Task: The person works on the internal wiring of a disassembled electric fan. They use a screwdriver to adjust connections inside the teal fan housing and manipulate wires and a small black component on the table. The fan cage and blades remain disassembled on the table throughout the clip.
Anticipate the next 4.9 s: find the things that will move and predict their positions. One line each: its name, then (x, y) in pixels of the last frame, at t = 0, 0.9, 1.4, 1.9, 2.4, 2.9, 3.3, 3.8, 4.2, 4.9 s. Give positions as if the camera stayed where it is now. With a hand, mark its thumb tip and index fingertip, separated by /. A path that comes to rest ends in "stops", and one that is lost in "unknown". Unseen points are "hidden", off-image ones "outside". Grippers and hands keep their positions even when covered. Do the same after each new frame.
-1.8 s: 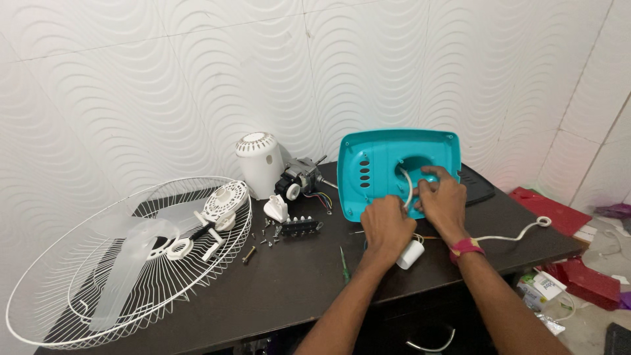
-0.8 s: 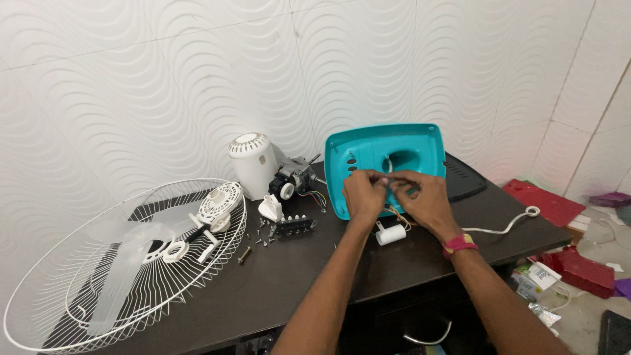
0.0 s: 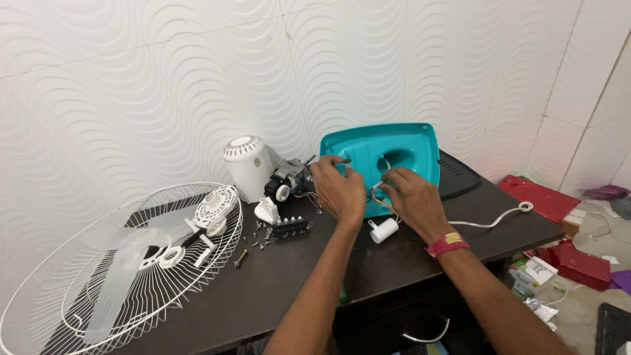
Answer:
white cable harness with capacitor: (385, 197) (406, 177) (407, 174) (405, 175) (398, 182) (416, 172) (410, 179) (412, 177) (417, 176) (405, 185)
left hand: (349, 170)/(337, 163) (327, 192)/(323, 179) (329, 191)/(324, 175) (329, 192)/(325, 173) stops
right hand: (383, 187)/(385, 178) (409, 170)/(412, 170) (408, 170)/(407, 168) (409, 168)/(408, 161) (406, 173)/(405, 165) (415, 166)/(410, 163) (408, 174)/(416, 170) (419, 177)/(416, 165) (423, 173)/(424, 159) (415, 171)/(421, 162)

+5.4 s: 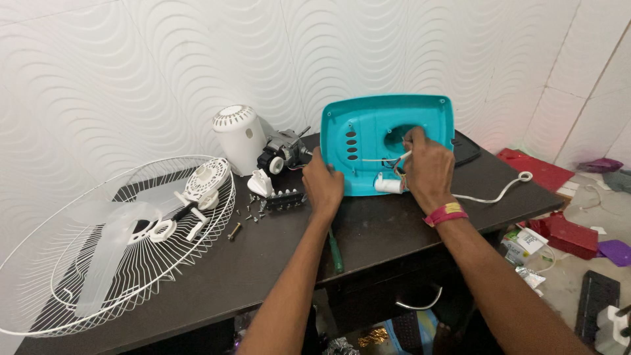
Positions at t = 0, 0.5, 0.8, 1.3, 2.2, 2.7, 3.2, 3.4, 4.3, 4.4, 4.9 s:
white cable harness with capacitor: (397, 167) (405, 171) (393, 165) (383, 163) (390, 160) (389, 158) (387, 164) (389, 162) (381, 173) stops
left hand: (329, 170)/(323, 152) (328, 169)/(322, 151) (330, 168)/(323, 150) (331, 168)/(325, 150) (334, 168)/(329, 151) (336, 164)/(333, 149) (337, 166)/(330, 147) stops
right hand: (407, 144)/(410, 139) (417, 136)/(413, 130) (409, 139)/(403, 133) (402, 143)/(400, 136) (408, 139)/(408, 137) (409, 137)/(410, 134) (403, 141)/(400, 136) (406, 140)/(404, 133) (407, 144)/(402, 137) stops

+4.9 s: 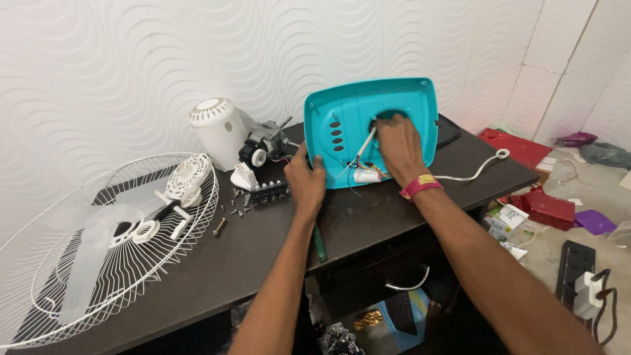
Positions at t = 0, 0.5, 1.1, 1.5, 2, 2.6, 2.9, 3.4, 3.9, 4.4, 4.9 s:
left hand: (317, 154)/(311, 132) (316, 157)/(309, 135) (313, 159)/(307, 139) (313, 160)/(306, 139) (309, 162)/(303, 145) (310, 159)/(301, 140) (310, 160)/(301, 139) (312, 161)/(304, 142) stops

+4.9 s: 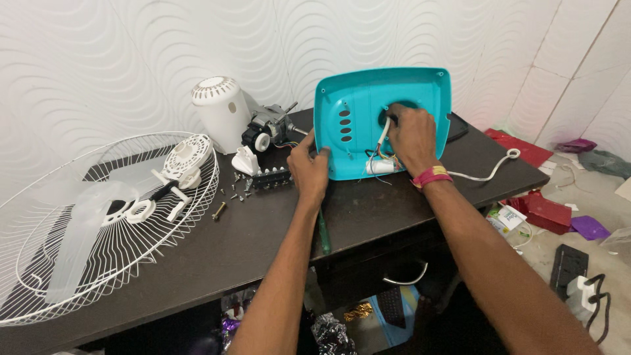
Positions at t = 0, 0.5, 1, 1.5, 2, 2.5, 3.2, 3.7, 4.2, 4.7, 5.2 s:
teal plastic fan base: (382, 121) (385, 122) (395, 118) (410, 124) (423, 132) (425, 128) (469, 122) (473, 118) (450, 126) (416, 132) (412, 132)
white cable harness with capacitor: (380, 148) (379, 148) (400, 149) (436, 158) (459, 159) (462, 158) hidden hidden hidden (468, 166) (459, 158)
left hand: (326, 150)/(314, 127) (331, 156)/(318, 126) (361, 157)/(352, 135) (396, 179)/(388, 146) (389, 159)/(390, 145) (327, 159)/(303, 134) (344, 146)/(326, 115) (349, 148)/(331, 124) (334, 160)/(322, 140) (327, 159)/(322, 156) (322, 162)/(321, 149)
right hand: (391, 119)/(389, 112) (386, 116)/(388, 111) (395, 120)/(393, 113) (420, 117)/(402, 123) (434, 134)/(432, 134) (433, 126)/(437, 121) (458, 116)/(459, 109) (464, 115)/(464, 110) (444, 119)/(443, 118) (439, 120)/(436, 121) (513, 135)/(506, 133)

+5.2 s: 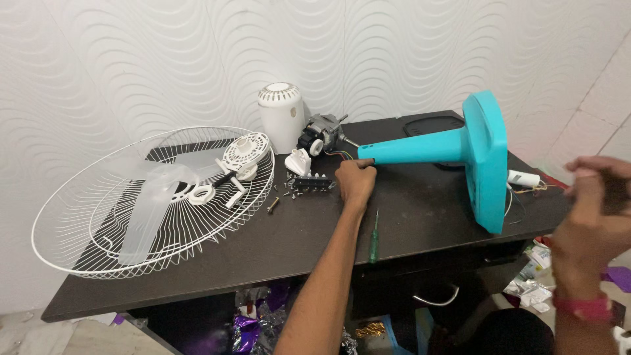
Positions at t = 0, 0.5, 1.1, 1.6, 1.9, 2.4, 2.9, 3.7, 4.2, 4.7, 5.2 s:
teal plastic fan base: (463, 153) (464, 149) (466, 153) (474, 153) (486, 152) (487, 159) (467, 163) (450, 152) (411, 147) (407, 147) (405, 146)
white cable harness with capacitor: (521, 181) (521, 181) (515, 175) hidden hidden hidden (487, 170) (486, 165) (461, 154) (451, 153) (444, 158)
left hand: (369, 169)/(369, 157) (372, 163)/(371, 162) (382, 159)/(380, 163) (381, 162)/(379, 159) (388, 164)/(385, 153) (387, 169)/(389, 156) (392, 144)/(396, 138) (398, 172)/(391, 142) (349, 144)/(346, 128) (348, 145)/(344, 131) (347, 146)/(345, 133)
right hand: (578, 166)/(571, 163) (418, 181)/(415, 176) (505, 180)/(510, 170) (506, 169)/(510, 164) (509, 158)/(508, 162) (511, 158)/(509, 163) (482, 167)/(482, 158) (481, 167)/(483, 154) (469, 167)/(471, 161) (456, 163)/(460, 157) (435, 153)/(442, 150)

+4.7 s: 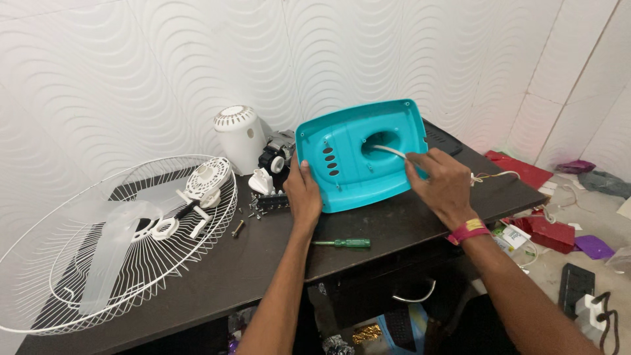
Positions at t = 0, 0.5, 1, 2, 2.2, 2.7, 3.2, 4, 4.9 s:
white cable harness with capacitor: (401, 155) (395, 160) (391, 160) (391, 160) (384, 150) (380, 146) (384, 162) (395, 151) (404, 147)
right hand: (408, 163)/(410, 157) (387, 156)/(393, 152) (381, 153)/(386, 149) (387, 157)/(396, 161) (385, 153)/(394, 156) (380, 156)/(382, 152) (381, 159)/(379, 150) (398, 150)/(401, 147) (404, 147)/(405, 145)

